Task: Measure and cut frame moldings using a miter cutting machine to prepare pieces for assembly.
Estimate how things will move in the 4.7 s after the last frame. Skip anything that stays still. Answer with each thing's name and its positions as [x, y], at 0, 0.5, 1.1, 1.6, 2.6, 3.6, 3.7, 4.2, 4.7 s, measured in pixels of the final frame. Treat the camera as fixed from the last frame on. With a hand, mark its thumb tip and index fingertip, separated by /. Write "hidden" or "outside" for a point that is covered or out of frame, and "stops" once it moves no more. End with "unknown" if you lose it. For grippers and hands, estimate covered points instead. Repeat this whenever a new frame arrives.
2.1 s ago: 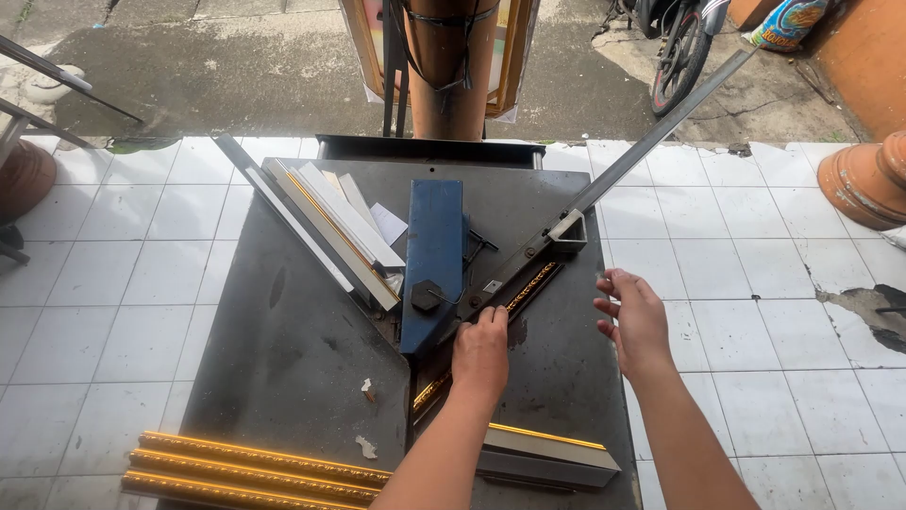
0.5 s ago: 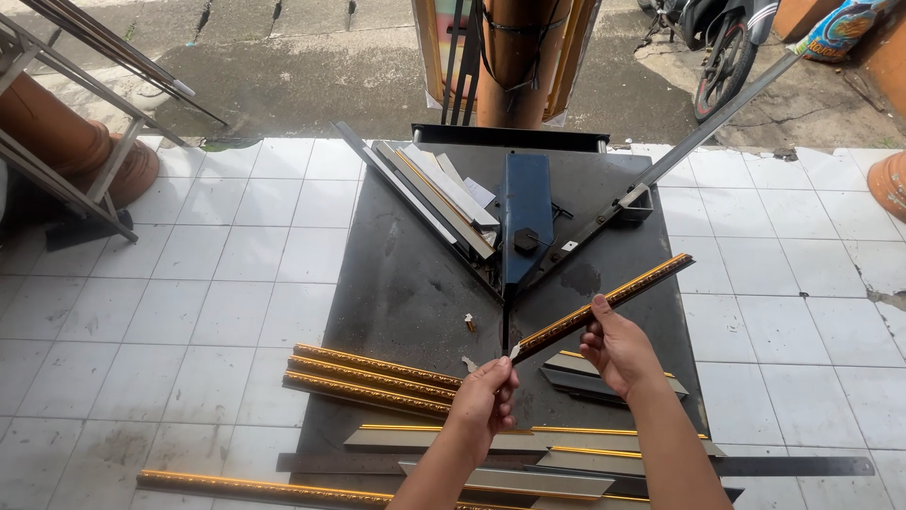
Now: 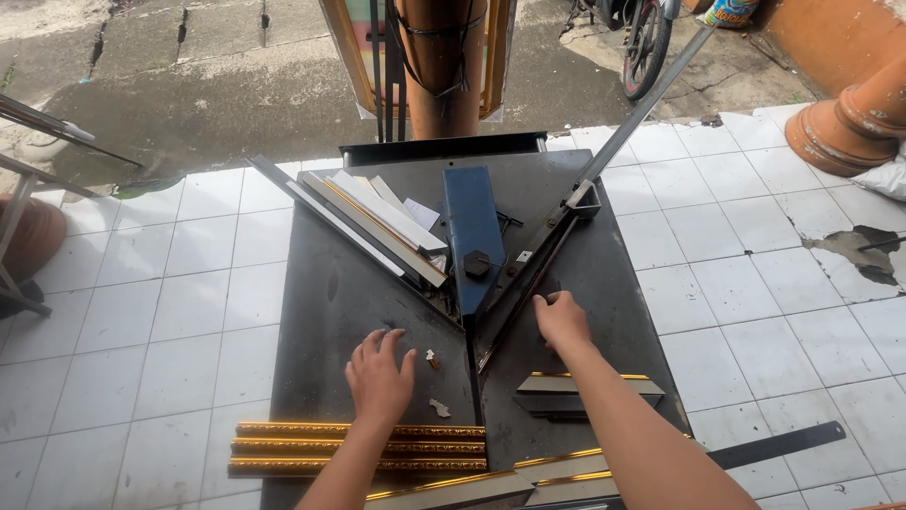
black and gold frame molding: [522, 302] [519, 286] [523, 283] [513, 244] [519, 281] [515, 258] [517, 265] [518, 276] [519, 277]
left hand: [411, 351]/[402, 335] [413, 353]/[383, 322] [413, 353]/[384, 322] [408, 308]/[383, 282] [411, 349]/[384, 319] [409, 322]/[383, 295] [410, 332]/[385, 303] [410, 344]/[384, 314] [411, 345]/[385, 315]
right hand: [538, 295]/[549, 303] [517, 310]/[523, 284] [509, 300]/[536, 269] [501, 261]/[528, 231] [506, 296]/[535, 264] [502, 273]/[531, 243] [504, 282]/[534, 251] [506, 292]/[535, 259] [505, 293]/[535, 262]

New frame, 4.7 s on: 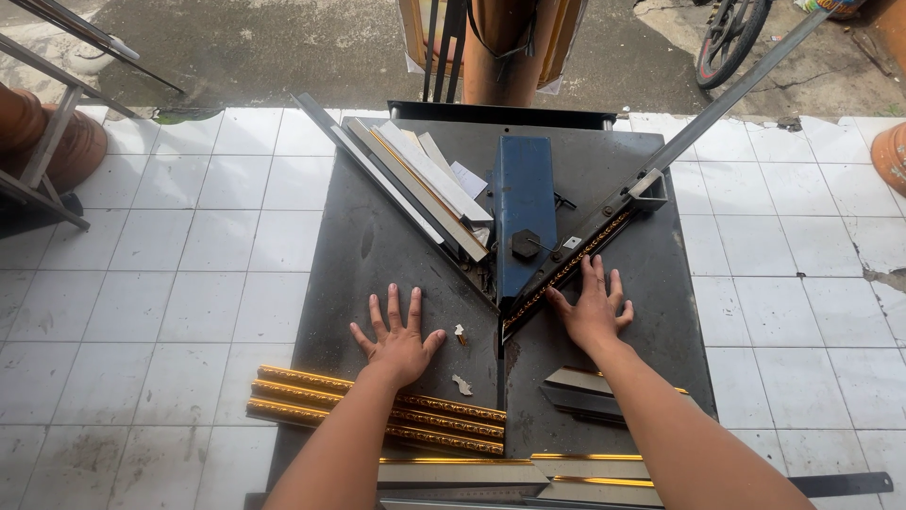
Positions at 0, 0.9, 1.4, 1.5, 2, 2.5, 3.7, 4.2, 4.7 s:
black and gold frame molding: [566, 273] [567, 240] [567, 273] [567, 265] [567, 233] [570, 266] [565, 275] stops
metal length stop block: [648, 190] [648, 190] [648, 190] [648, 190] [648, 190] [648, 190] [819, 126] [728, 158] [723, 157]
left hand: [440, 328]/[416, 292] [443, 294]/[418, 261] [441, 329]/[417, 292] [442, 321]/[418, 285] [445, 284]/[420, 253] [453, 300]/[447, 311] [604, 275]/[600, 266] [601, 277]/[605, 254] [602, 282]/[607, 251]
right hand: [548, 289]/[586, 260] [548, 257]/[584, 230] [550, 290]/[587, 260] [550, 282]/[586, 253] [549, 249]/[584, 222] [550, 286]/[587, 258] [652, 168]/[654, 171] [608, 194]/[608, 189] [621, 172]/[621, 164]

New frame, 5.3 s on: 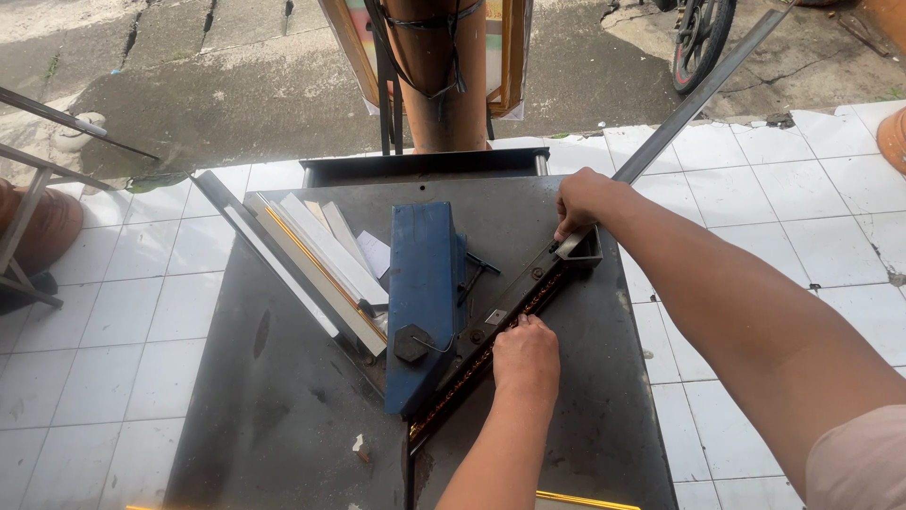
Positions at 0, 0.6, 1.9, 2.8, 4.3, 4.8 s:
right hand: [557, 239]/[565, 226] [565, 229]/[561, 228] [551, 240]/[558, 246] [543, 244]/[554, 238] [550, 257]/[564, 229] [552, 230]/[586, 219]

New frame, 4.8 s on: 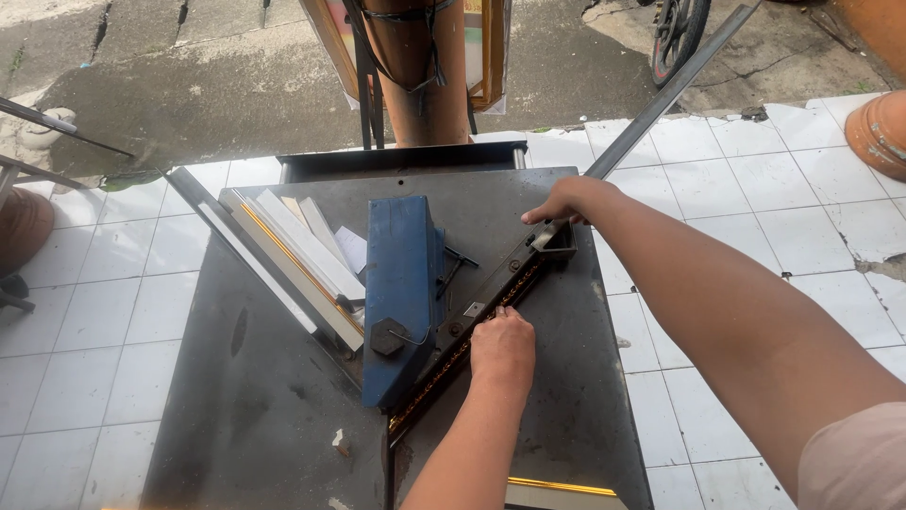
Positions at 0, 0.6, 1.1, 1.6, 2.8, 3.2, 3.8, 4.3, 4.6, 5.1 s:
black and gold frame molding: [466, 351] [466, 350] [470, 348] [460, 350] [471, 304] [476, 336] [445, 440] [273, 477] [255, 489] outside
left hand: [504, 364]/[508, 316] [503, 360]/[509, 317] [505, 363]/[508, 318] [420, 419]/[434, 410] [245, 450]/[270, 393] [243, 488]/[265, 433] outside outside outside outside
right hand: [528, 221]/[562, 211] [544, 230]/[559, 220] [547, 215]/[555, 216] [457, 410]/[461, 383] [447, 395]/[430, 351] [445, 424]/[436, 388] outside/[330, 506] outside outside outside

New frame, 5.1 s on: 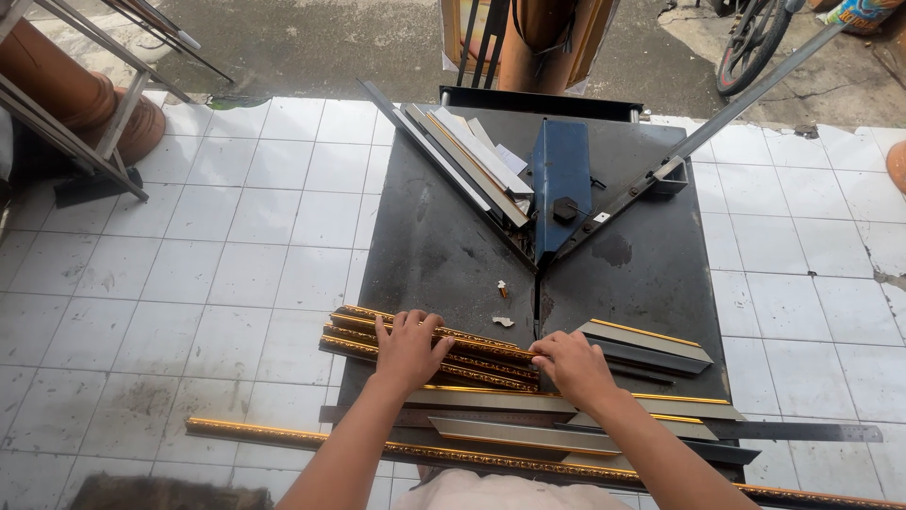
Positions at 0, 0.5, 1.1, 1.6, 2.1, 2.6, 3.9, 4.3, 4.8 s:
black and gold frame molding: [442, 333] [490, 252] [481, 235] [486, 225] [487, 206] [486, 207] [473, 266] [557, 277] [589, 267]
left hand: [449, 340]/[440, 325] [487, 315]/[483, 296] [517, 301]/[507, 264] [510, 295]/[513, 253] [508, 270]/[514, 231] [507, 277]/[515, 238] [502, 290]/[502, 281] [492, 294]/[493, 275] [491, 273]/[491, 242]
right hand: [535, 358]/[532, 352] [561, 308]/[557, 306] [611, 282]/[626, 258] [610, 283]/[624, 259] [607, 264]/[621, 240] [608, 271]/[620, 248] [543, 323]/[560, 294] [631, 275]/[631, 267] [590, 287]/[603, 264]

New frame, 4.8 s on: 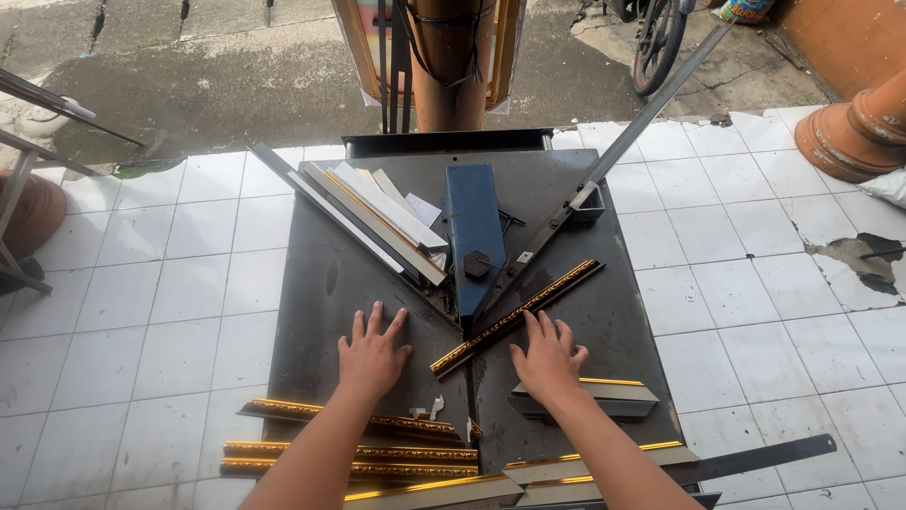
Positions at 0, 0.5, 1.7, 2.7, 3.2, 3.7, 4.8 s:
black and gold frame molding: [517, 317] [515, 280] [508, 250] [557, 339] [369, 416] [315, 458] [374, 433]
small gold molding offcut: [436, 407] [436, 407] [436, 407] [433, 392] [314, 386] [342, 465] [579, 404]
pale gray molding scrap: [418, 412] [418, 412] [418, 412] [434, 390] [321, 381] [351, 458] [573, 399]
left hand: [407, 348]/[404, 311] [413, 345]/[404, 305] [406, 319]/[402, 283] [432, 405]/[433, 393] [320, 389]/[303, 385] [344, 470]/[328, 468] [611, 441]/[598, 396]
right hand: [516, 346]/[527, 315] [514, 299]/[531, 273] [503, 279]/[531, 246] [590, 315]/[581, 305] [458, 399]/[453, 387] [463, 429]/[439, 426] [593, 378]/[566, 379]

